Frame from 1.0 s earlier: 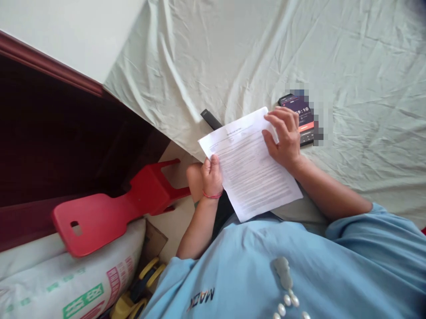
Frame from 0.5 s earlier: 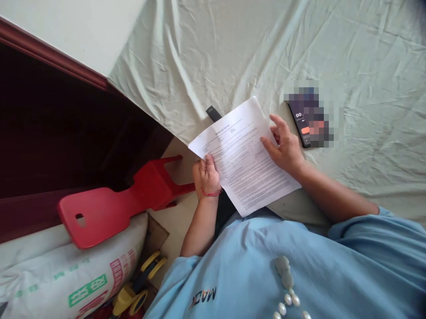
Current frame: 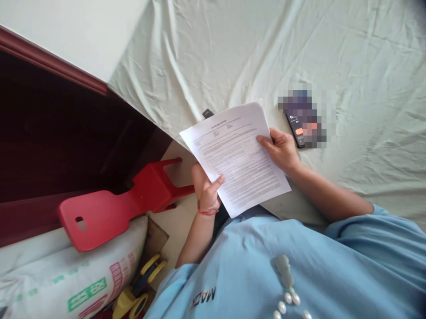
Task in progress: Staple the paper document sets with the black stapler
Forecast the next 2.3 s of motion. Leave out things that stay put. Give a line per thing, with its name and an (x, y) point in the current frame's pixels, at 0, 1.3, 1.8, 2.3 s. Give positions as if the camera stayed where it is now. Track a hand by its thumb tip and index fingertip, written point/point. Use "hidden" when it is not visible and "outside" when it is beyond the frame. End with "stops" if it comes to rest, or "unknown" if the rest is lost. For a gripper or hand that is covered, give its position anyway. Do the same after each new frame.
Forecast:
set of printed paper sheets: (237, 158) (242, 162) (240, 169) (242, 160)
right hand: (257, 137)/(262, 144) (260, 195)/(263, 188) (260, 138)/(262, 142) (264, 133)/(268, 138)

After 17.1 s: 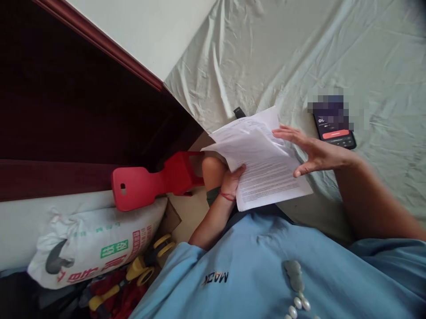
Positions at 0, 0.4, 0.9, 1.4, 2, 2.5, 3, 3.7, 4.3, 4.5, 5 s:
set of printed paper sheets: (260, 159) (262, 154) (266, 151) (266, 157) (267, 165) (278, 172) (281, 168) (284, 170) stops
black stapler: (240, 113) (240, 113) (240, 113) (240, 113) (240, 113) (240, 113) (240, 113) (238, 122) (241, 130) (241, 128) (241, 123)
right hand: (288, 174)/(272, 139) (280, 136)/(284, 121) (283, 139)/(279, 143) (281, 149)/(272, 148) (280, 147)/(273, 151) (283, 134)/(289, 142) (289, 130)/(297, 134) (241, 128)/(237, 119) (226, 114)/(223, 102) (225, 115)/(222, 107) (232, 104)/(231, 96)

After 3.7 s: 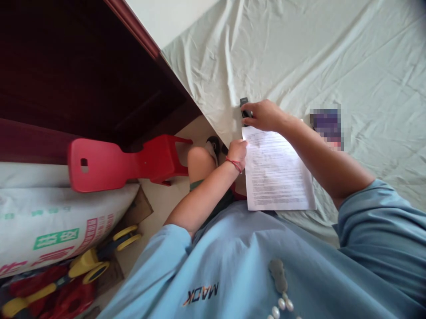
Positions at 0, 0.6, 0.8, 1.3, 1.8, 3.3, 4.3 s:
set of printed paper sheets: (278, 169) (276, 168) (275, 168) (277, 170) (265, 163) (265, 154) (266, 157)
black stapler: (246, 112) (246, 121) (246, 119) (246, 115) (248, 106) stops
left hand: (252, 142)/(251, 143) (249, 142)/(249, 143) (249, 142)/(249, 143) (252, 144)/(249, 147) (236, 144)/(236, 145) (251, 160)/(249, 156) (241, 154)/(241, 150)
right hand: (243, 120)/(240, 111) (232, 102)/(230, 89) (229, 104)/(227, 96) (240, 93)/(238, 86) (290, 142)/(300, 126) (293, 143)/(297, 148) (292, 145)/(295, 154)

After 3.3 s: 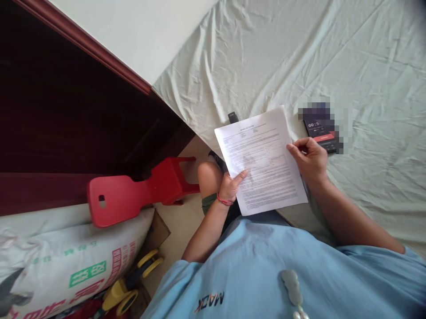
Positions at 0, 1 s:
left hand: (248, 171)/(246, 165) (237, 166)/(239, 161)

